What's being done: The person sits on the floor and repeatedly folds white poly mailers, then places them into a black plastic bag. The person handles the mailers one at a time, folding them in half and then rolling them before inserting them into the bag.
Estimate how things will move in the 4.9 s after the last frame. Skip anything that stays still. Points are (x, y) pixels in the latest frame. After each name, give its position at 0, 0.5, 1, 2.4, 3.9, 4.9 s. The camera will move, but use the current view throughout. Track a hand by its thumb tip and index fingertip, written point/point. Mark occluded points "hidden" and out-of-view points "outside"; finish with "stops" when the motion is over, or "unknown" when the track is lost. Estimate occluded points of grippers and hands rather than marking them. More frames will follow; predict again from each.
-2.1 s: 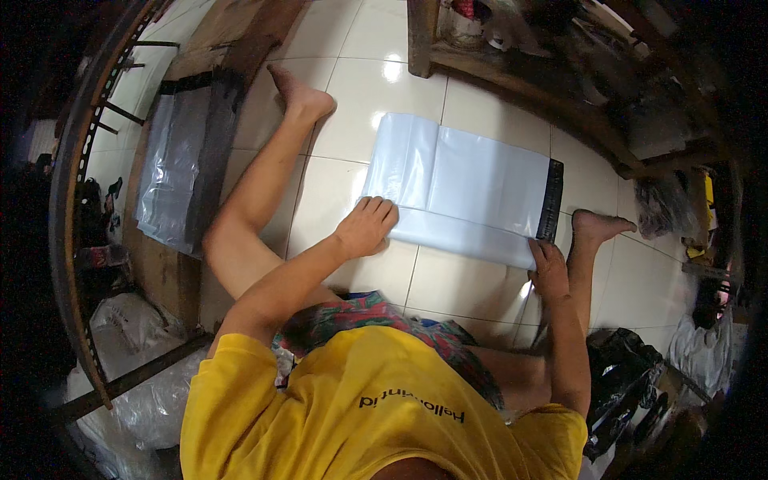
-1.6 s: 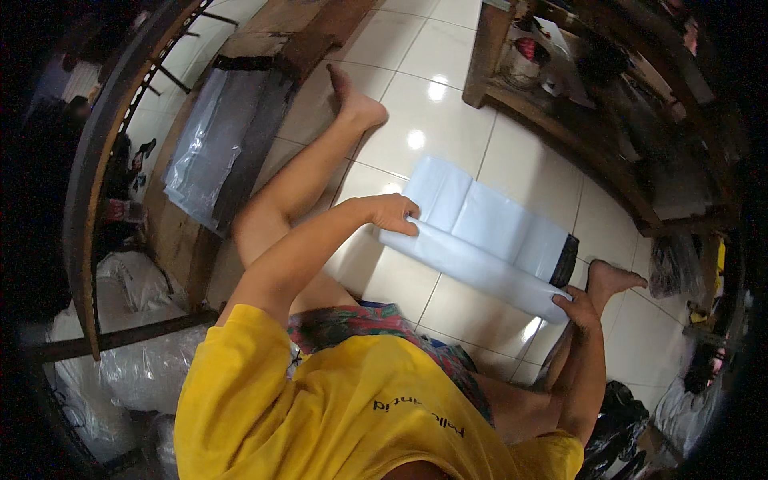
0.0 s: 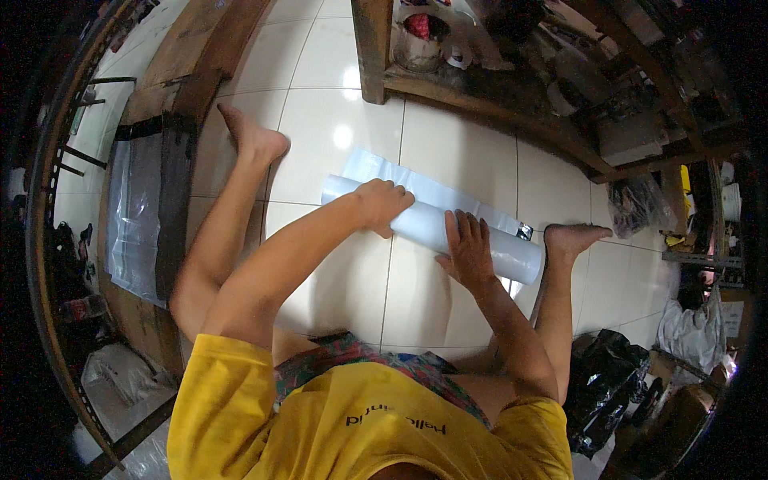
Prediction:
stack of white poly mailers: (430, 221) (438, 225) (440, 280) (491, 210) (528, 215) (520, 202)
left hand: (384, 235)/(404, 201) (400, 237)/(422, 203) (416, 306)/(424, 294) (450, 281)/(429, 228) (446, 270)/(436, 217) (457, 275)/(443, 199)
right hand: (443, 257)/(451, 214) (456, 247)/(462, 210) (473, 277)/(449, 263) (435, 315)/(487, 235) (664, 287)/(665, 181) (574, 213)/(560, 40)

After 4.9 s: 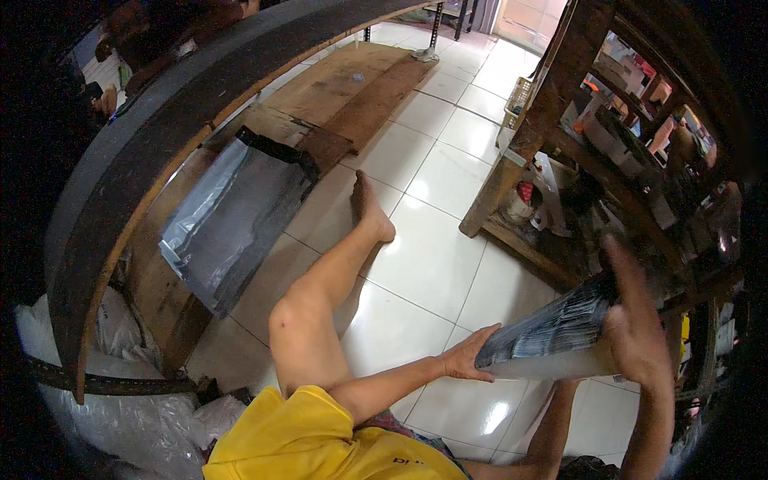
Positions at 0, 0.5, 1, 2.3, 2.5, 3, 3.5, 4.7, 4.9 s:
stack of white poly mailers: (554, 336) (557, 367) (544, 334) (543, 341) (544, 340) (542, 342) (563, 350) (573, 368) (574, 354)
left hand: (492, 382)/(499, 323) (503, 396)/(493, 348) (483, 382)/(491, 329) (486, 386)/(496, 334) (487, 384)/(498, 330) (499, 389)/(499, 333) (493, 386)/(497, 332) (499, 394)/(509, 359) (500, 388)/(507, 346)
right hand: (603, 321)/(616, 245) (610, 350)/(612, 271) (604, 347)/(644, 257) (593, 357)/(637, 279) (614, 346)/(649, 272) (611, 332)/(650, 248) (671, 311)/(682, 254) (634, 353)/(640, 315) (640, 346)/(652, 317)

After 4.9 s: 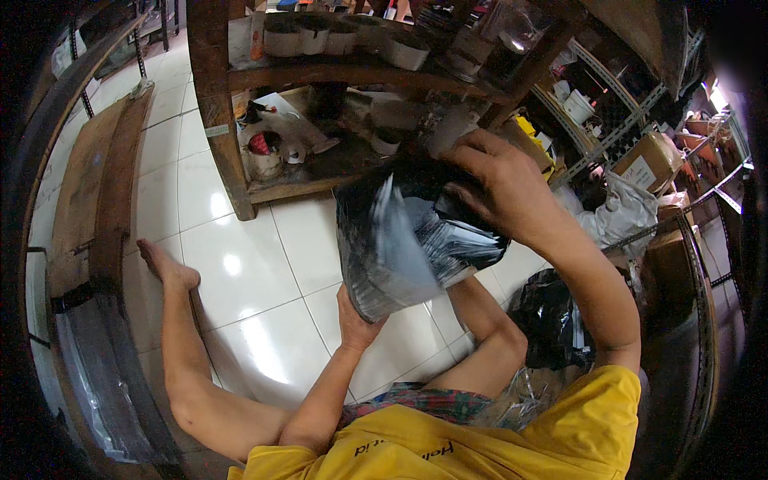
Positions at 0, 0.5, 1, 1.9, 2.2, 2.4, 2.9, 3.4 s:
stack of white poly mailers: (410, 240) (422, 234) (416, 242) (431, 249) (429, 240) (422, 241) (419, 249) (420, 238)
left hand: (388, 310)/(357, 278) (397, 310)/(361, 275) (399, 311)/(363, 274) (404, 315)/(362, 276) (405, 312)/(359, 274) (402, 316)/(354, 274) stops
right hand: (460, 190)/(450, 157) (477, 184)/(468, 166) (481, 212)/(460, 177) (495, 208)/(477, 164) (452, 204)/(436, 154) (453, 213)/(437, 171) (452, 217)/(416, 177) (450, 222)/(434, 168)

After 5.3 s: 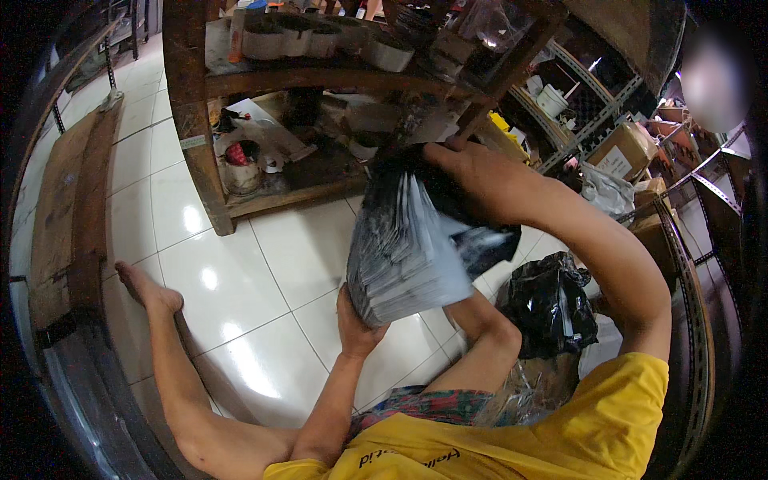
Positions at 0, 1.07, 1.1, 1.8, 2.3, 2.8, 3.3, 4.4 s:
stack of white poly mailers: (414, 238) (413, 232) (414, 230) (404, 226) (405, 228) (405, 226) (407, 228) (376, 222)
left hand: (392, 315)/(347, 282) (392, 306)/(353, 274) (392, 305)/(352, 274) (380, 309)/(345, 279) (388, 309)/(352, 277) (387, 310)/(347, 274) (379, 316)/(340, 275) (347, 285)/(344, 285)
right hand: (458, 189)/(424, 153) (458, 184)/(426, 137) (456, 184)/(421, 136) (449, 189)/(441, 142) (433, 128)/(438, 90) (377, 109)/(371, 90) (415, 130)/(408, 108) (409, 270)/(421, 249)

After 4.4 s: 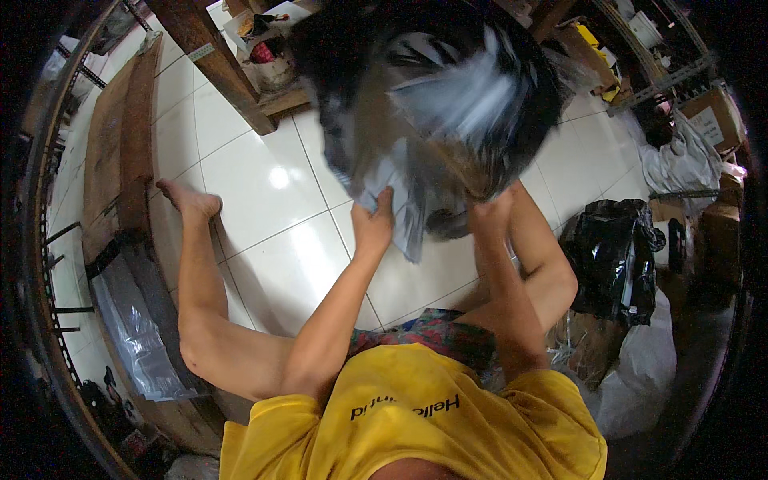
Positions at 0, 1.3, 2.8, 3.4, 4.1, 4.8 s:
stack of white poly mailers: (426, 120) (356, 222) (365, 214) (369, 210) (383, 209) (379, 206)
left hand: (385, 190)/(385, 189) (330, 263)/(309, 270) (349, 265)/(337, 272) (350, 260)/(337, 274) (298, 189)/(280, 187) (305, 191)/(275, 178)
right hand: (460, 182)/(479, 159) (410, 175)/(413, 166) (398, 148)/(388, 131) (396, 144)/(389, 133) (460, 220)/(482, 204) (425, 257)/(445, 229)

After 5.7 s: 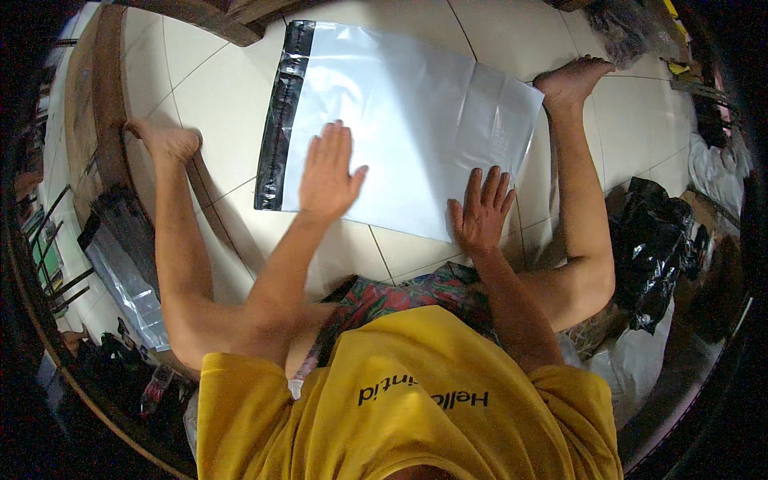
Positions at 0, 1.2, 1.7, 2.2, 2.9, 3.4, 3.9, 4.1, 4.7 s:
stack of white poly mailers: (394, 132) (394, 132) (394, 132) (394, 132) (404, 128) (398, 130) (401, 129) (399, 129) (368, 148)
left hand: (366, 167)/(348, 128) (432, 86)/(416, 46) (386, 59)/(370, 26) (397, 107)/(371, 70) (303, 103)/(274, 99) (295, 99)/(282, 98) (295, 101)/(292, 99) (295, 105)/(292, 103) (297, 147)/(298, 142)
right hand: (452, 201)/(478, 170) (477, 124)/(504, 91) (467, 148)/(492, 114) (463, 153)/(488, 117) (501, 157)/(511, 157) (501, 158)/(512, 148) (506, 153)/(506, 147) (503, 154)/(502, 149) (402, 159)/(429, 131)

